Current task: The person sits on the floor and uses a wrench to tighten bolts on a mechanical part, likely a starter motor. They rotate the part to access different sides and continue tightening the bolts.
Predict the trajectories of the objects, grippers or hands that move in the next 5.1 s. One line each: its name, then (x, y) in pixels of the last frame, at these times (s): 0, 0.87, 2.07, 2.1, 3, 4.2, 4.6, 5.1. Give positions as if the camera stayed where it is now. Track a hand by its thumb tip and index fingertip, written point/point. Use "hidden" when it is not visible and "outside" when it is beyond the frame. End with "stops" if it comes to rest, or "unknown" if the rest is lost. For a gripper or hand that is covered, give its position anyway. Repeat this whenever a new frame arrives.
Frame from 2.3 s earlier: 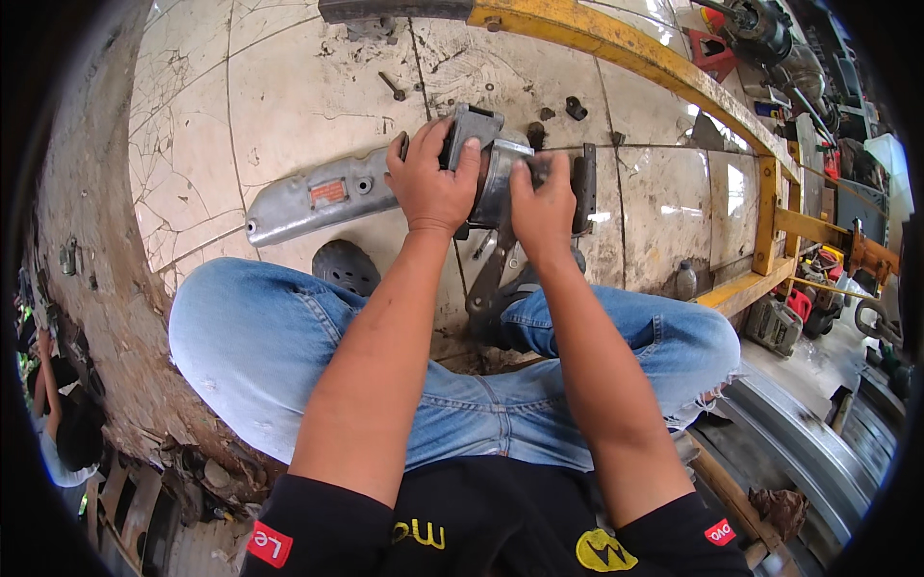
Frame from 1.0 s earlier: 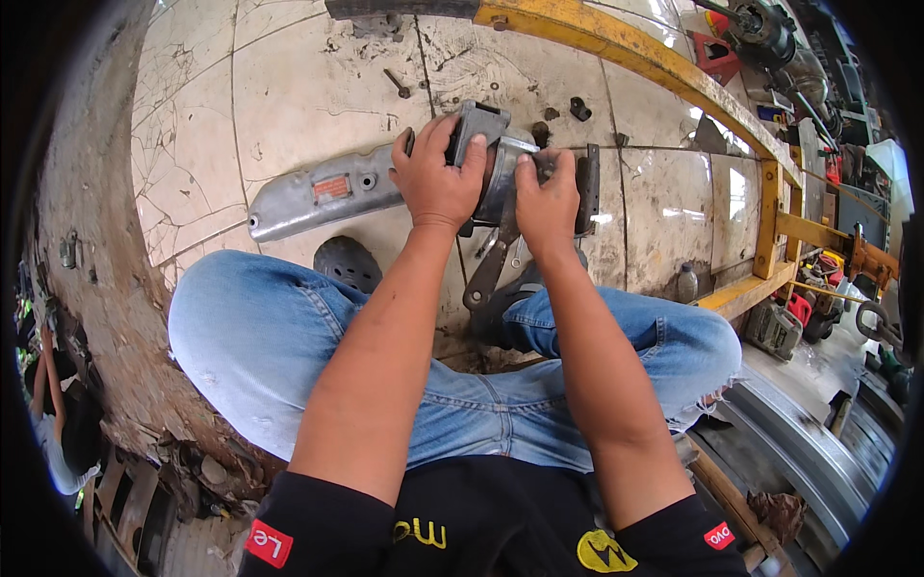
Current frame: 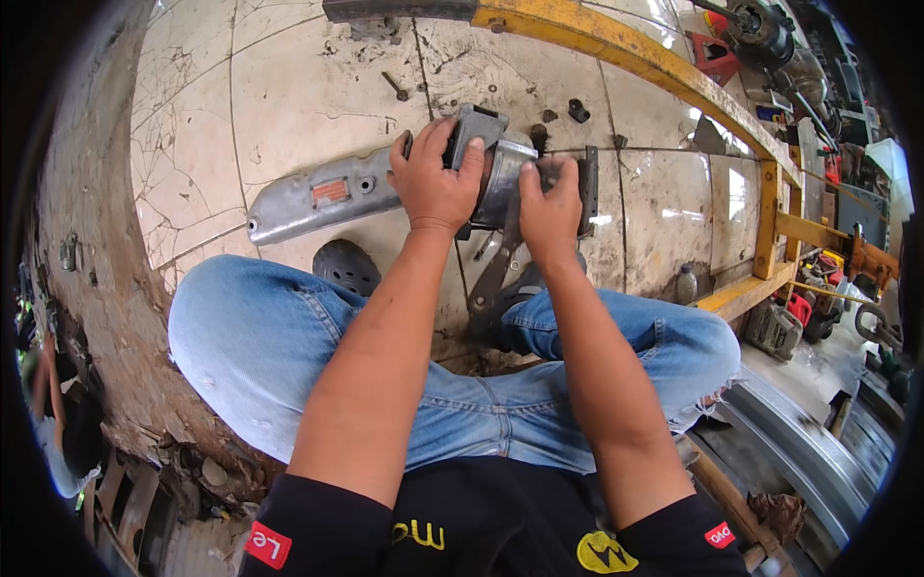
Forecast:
metal scraper with dark handle: (498, 263) (488, 258) (518, 268) (519, 265) (543, 201) (540, 181) stops
right hand: (530, 164)/(543, 166) (525, 161)/(542, 161) (542, 188)/(556, 182) (546, 194)/(557, 188) (535, 228)/(528, 194) (529, 212)/(512, 179) (538, 209)/(519, 179) (542, 209)/(521, 182)

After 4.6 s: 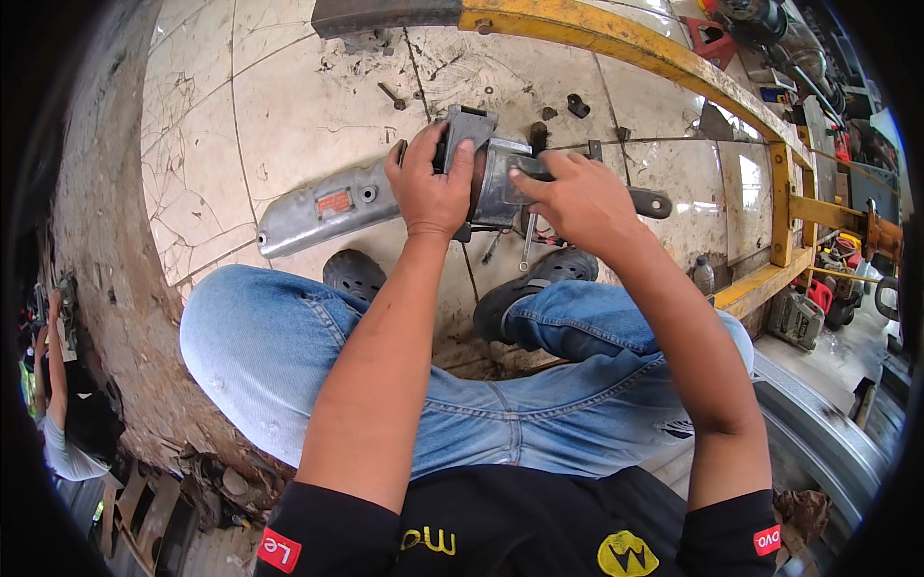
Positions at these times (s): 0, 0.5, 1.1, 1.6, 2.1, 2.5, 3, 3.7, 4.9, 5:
metal scraper with dark handle: (541, 176) (540, 177) (543, 181) (533, 200) (532, 192) (531, 197) (527, 205) (510, 201) hidden hidden
left hand: (468, 146)/(444, 130) (471, 146)/(445, 131) (470, 147)/(445, 129) (469, 144)/(444, 128) (468, 146)/(445, 130) (468, 144)/(446, 127) (483, 137)/(470, 115) (491, 122)/(490, 111) (433, 147)/(422, 157) (422, 155)/(417, 161)
right hand: (538, 207)/(516, 178) (542, 207)/(518, 181) (537, 213)/(520, 179) (524, 225)/(531, 190) (516, 217)/(518, 187) (524, 218)/(529, 179) (528, 236)/(519, 201) (506, 224)/(509, 195) (510, 135)/(542, 141) (503, 139)/(533, 149)

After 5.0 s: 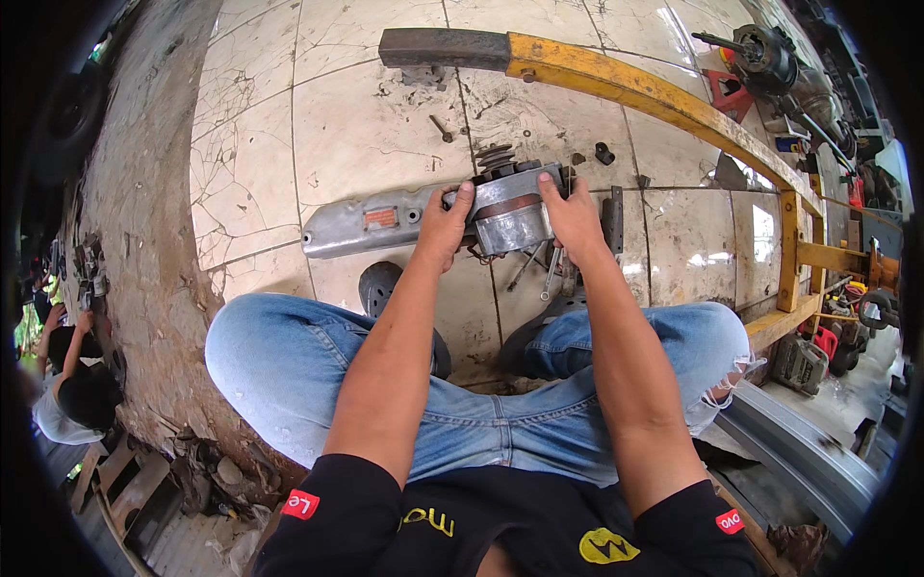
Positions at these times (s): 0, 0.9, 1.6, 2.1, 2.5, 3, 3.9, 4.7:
grey metal alternator with pulley and bracket: (508, 209) (475, 190) (456, 206) (460, 211) (472, 205) (473, 204) (480, 204) (533, 206)
metal scraper with dark handle: hidden (535, 275) (531, 266) (529, 259) (557, 252) (543, 229) (537, 231) hidden
left hand: (468, 184)/(460, 189) (434, 175)/(411, 157) (406, 205)/(390, 185) (412, 200)/(400, 180) (430, 189)/(412, 170) (432, 190)/(417, 171) (344, 149)/(330, 125) (344, 266)/(327, 215)
right hand: (540, 177)/(564, 188) (505, 192)/(520, 195) (481, 170)/(510, 163) (494, 185)/(523, 185) (507, 171)/(539, 182) (516, 194)/(502, 155) (540, 208)/(506, 162) (584, 205)/(562, 158)

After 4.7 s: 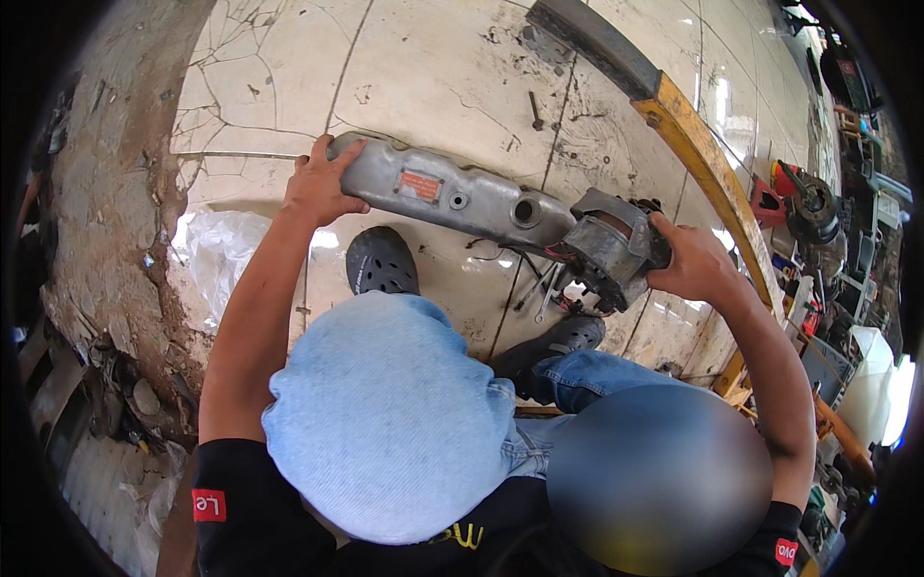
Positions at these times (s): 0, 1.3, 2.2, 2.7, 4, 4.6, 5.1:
grey metal alternator with pulley and bracket: (609, 248) (583, 233) (570, 232) (570, 231) (585, 249) stops
metal scraper with dark handle: hidden (630, 239) (607, 287) (595, 312) (599, 298) (604, 294) (609, 288)
long silver valve cover with orange label: (445, 192) (544, 269) stops
left hand: (361, 209)/(363, 142) (440, 95)/(449, 41) (564, 190)/(560, 171) (562, 191)/(528, 169) (576, 204)/(553, 195) (578, 207)/(553, 197) (576, 204)/(556, 203)
right hand: (660, 277)/(656, 221) (633, 258)/(625, 207) (611, 249)/(616, 201) (631, 230)/(607, 231) (589, 325)/(601, 295) (600, 316)/(605, 302) (602, 312)/(607, 296)

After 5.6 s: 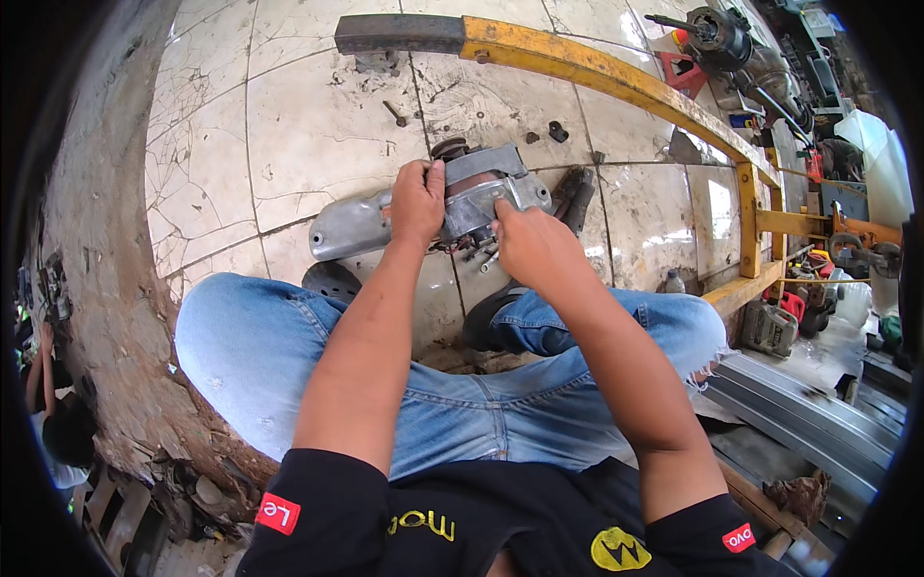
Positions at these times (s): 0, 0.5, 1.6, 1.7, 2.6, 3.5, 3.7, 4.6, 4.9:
metal scraper with dark handle: (497, 206) (497, 206) (508, 211) (506, 208) (498, 200) (510, 206) (502, 215) (488, 234) (498, 249)
left hand: (439, 160)/(431, 171) (440, 161)/(430, 169) (442, 162)/(432, 172) (442, 162)/(431, 171) (437, 160)/(429, 168) (457, 239)/(420, 152) (453, 238)/(423, 149) stops
right hand: (502, 228)/(507, 215) (500, 230)/(508, 224) (510, 239)/(506, 214) (507, 237)/(503, 212) (502, 234)/(500, 212) (503, 216)/(512, 190) (499, 235)/(509, 208) (488, 247)/(499, 238) (501, 266)/(512, 239)

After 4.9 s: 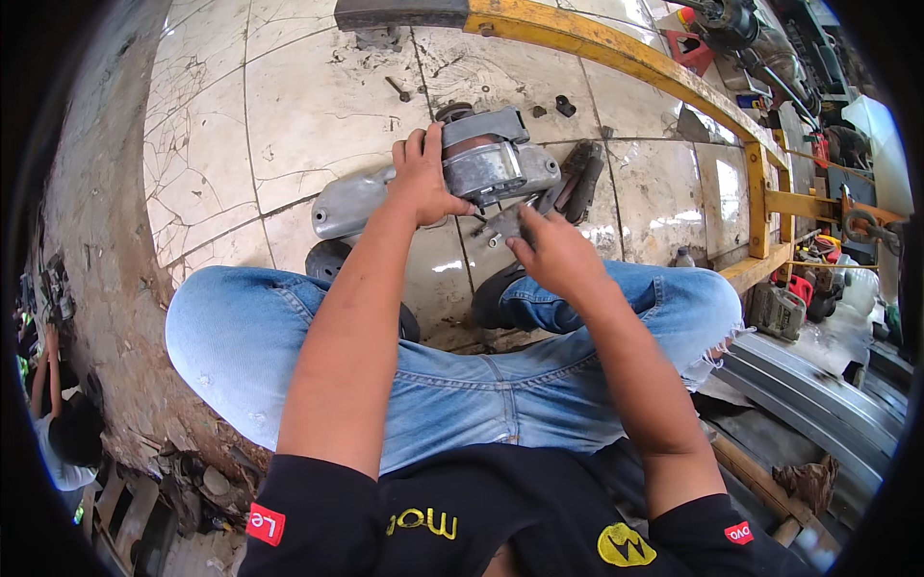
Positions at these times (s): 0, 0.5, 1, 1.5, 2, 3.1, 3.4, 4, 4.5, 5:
metal scraper with dark handle: (510, 222) (501, 205) (507, 198) (499, 203) (502, 199) (501, 183) stops
right hand: (513, 240)/(524, 212) (509, 231)/(516, 197) (512, 217)/(520, 188) (503, 218)/(514, 194) (502, 210)/(519, 200) (500, 201)/(518, 189) (500, 206)/(517, 190) (497, 198)/(515, 184) (498, 194)/(517, 184) (499, 200)/(521, 190)

